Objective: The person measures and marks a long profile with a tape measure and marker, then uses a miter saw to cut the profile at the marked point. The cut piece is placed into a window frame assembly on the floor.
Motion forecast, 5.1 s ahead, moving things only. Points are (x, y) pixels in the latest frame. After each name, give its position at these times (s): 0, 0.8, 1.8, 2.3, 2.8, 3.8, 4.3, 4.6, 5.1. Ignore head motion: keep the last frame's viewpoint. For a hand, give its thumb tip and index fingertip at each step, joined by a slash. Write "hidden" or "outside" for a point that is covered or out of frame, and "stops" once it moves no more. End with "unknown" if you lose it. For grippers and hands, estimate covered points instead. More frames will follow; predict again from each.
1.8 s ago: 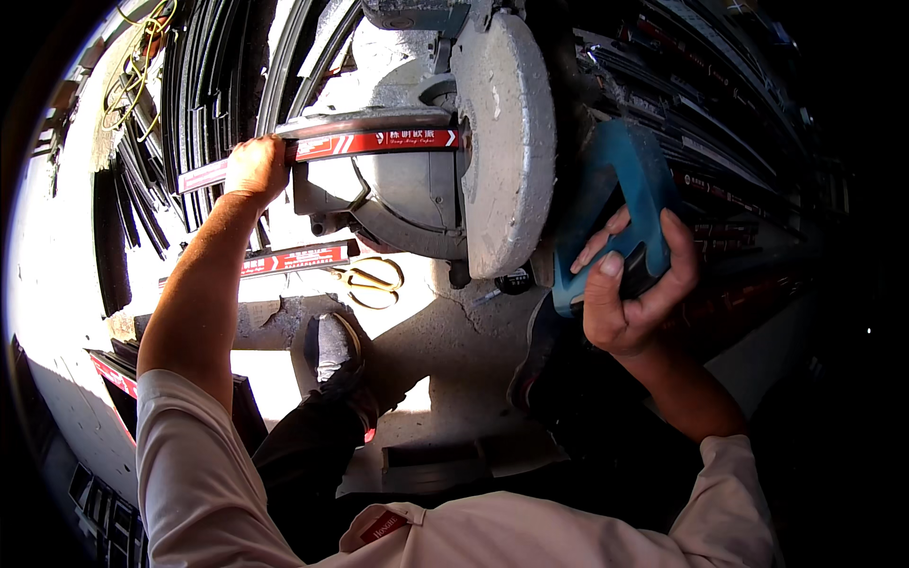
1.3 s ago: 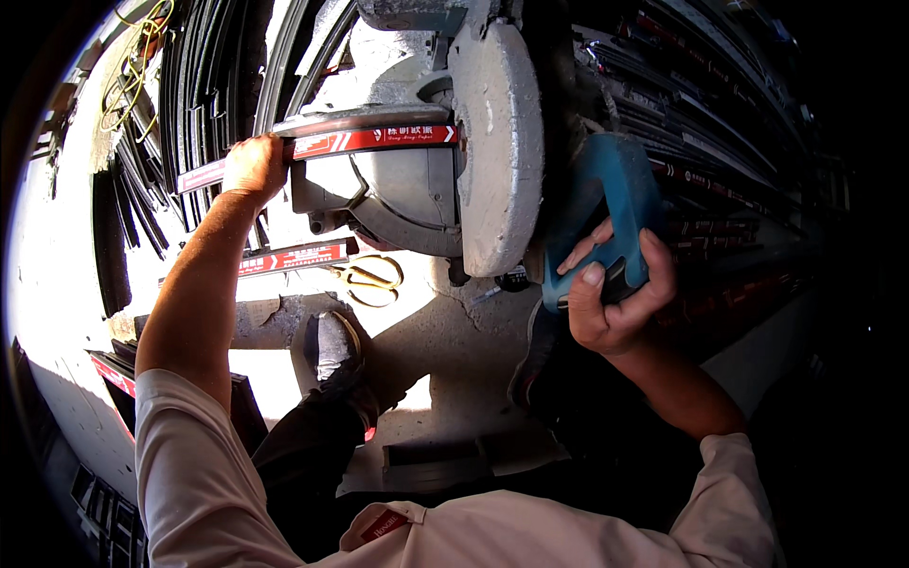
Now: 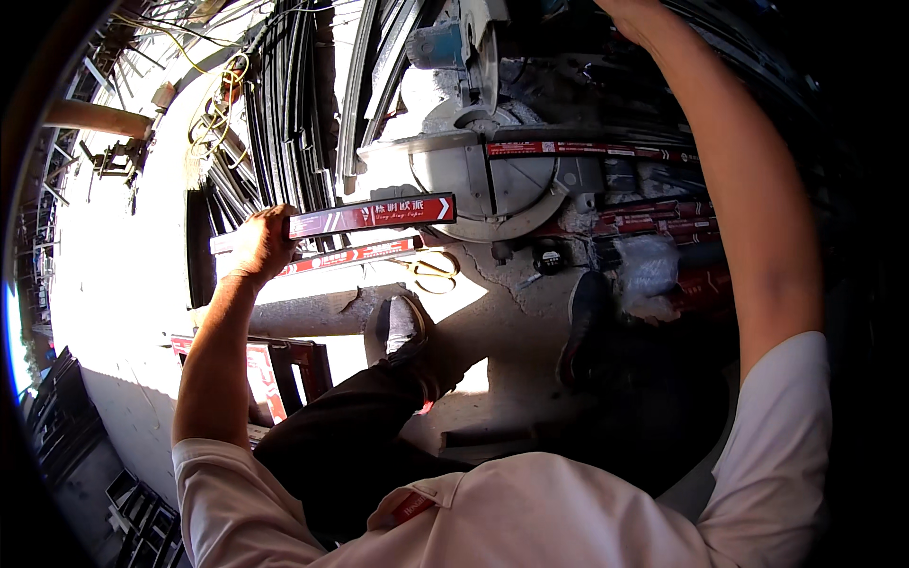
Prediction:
short black profile with red film: (330, 222) (333, 245) (266, 310) (227, 346) (223, 378) (268, 378) (275, 403) (255, 404) (245, 377)
left hand: (293, 237)/(292, 221) (300, 259)/(298, 250) (269, 337)/(260, 328) (243, 349)/(236, 350) (235, 369)/(236, 378) (277, 373)/(268, 376) (283, 398)/(291, 403) (254, 387)/(265, 396) (221, 359)/(235, 364)
right hand: outside (654, 305)/(623, 314) (678, 378)/(651, 372) (694, 378)/(672, 369) (766, 363)/(749, 336) (762, 360)/(742, 325) (758, 345)/(739, 312) (755, 334)/(738, 302) (754, 320)/(734, 297)

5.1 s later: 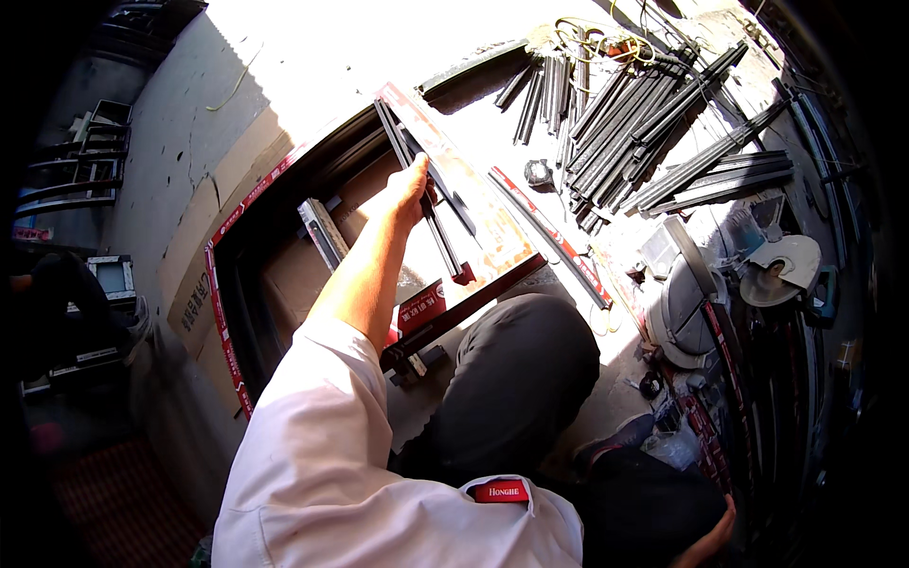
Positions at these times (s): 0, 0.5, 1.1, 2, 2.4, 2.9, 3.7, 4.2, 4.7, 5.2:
short black profile with red film: (420, 189) (432, 175) (432, 179) (432, 174) (426, 179) (438, 181) (435, 176) (433, 174) (399, 209) (338, 267)
left hand: (427, 153)/(429, 171) (428, 140)/(439, 157) (423, 140)/(439, 152) (419, 151)/(439, 166) (441, 192)/(464, 222) (460, 201)/(472, 232) (462, 192)/(469, 221) (451, 185)/(459, 207) (412, 215)/(420, 239) (354, 307)/(354, 327)
right hand: (733, 512)/(728, 497) (736, 509)/(731, 497) (739, 511)/(733, 497) (727, 511)/(728, 496) (733, 510)/(732, 494) (735, 516)/(730, 502) (729, 520)/(728, 502) (725, 525)/(723, 508) (729, 513)/(731, 501) (639, 402)/(651, 380)

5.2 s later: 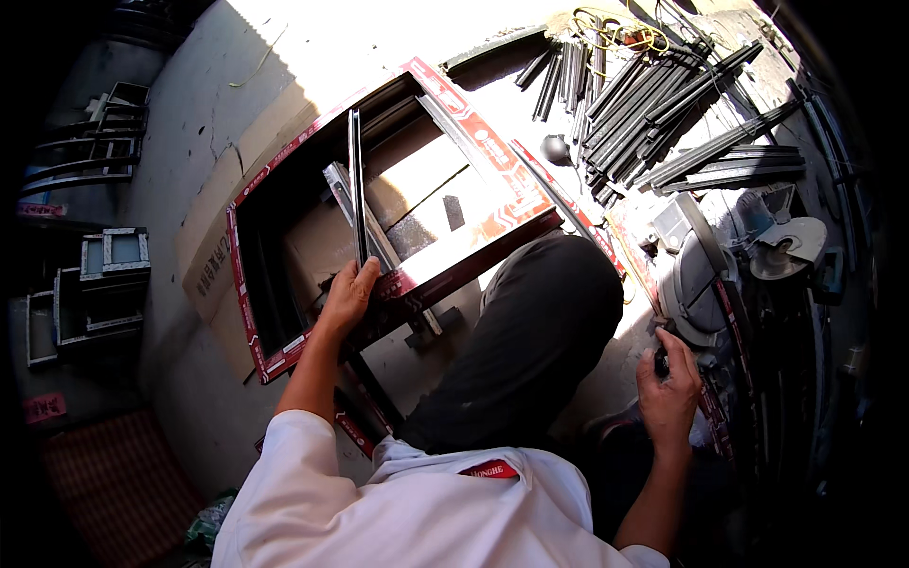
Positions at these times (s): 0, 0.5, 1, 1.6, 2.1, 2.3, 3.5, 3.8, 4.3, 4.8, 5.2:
short black profile with red film: (359, 220) (339, 235) (340, 232) (370, 224) (388, 176) (367, 193) (265, 294) stops
left hand: (373, 259)/(371, 280) (359, 278)/(357, 293) (365, 275)/(362, 292) (395, 270)/(397, 290) (413, 204)/(427, 232) (391, 216)/(396, 240) (280, 308)/(275, 326) (282, 309)/(275, 324) (285, 310)/(276, 324) (280, 311)/(273, 324) (284, 304)/(277, 318)
right hand: (652, 355)/(664, 333) (539, 240)/(525, 209) (526, 232)/(501, 201) (554, 221)/(527, 186) (511, 187)/(508, 177) (527, 209)/(531, 192) (507, 220)/(502, 201) (509, 224)/(502, 202) stops

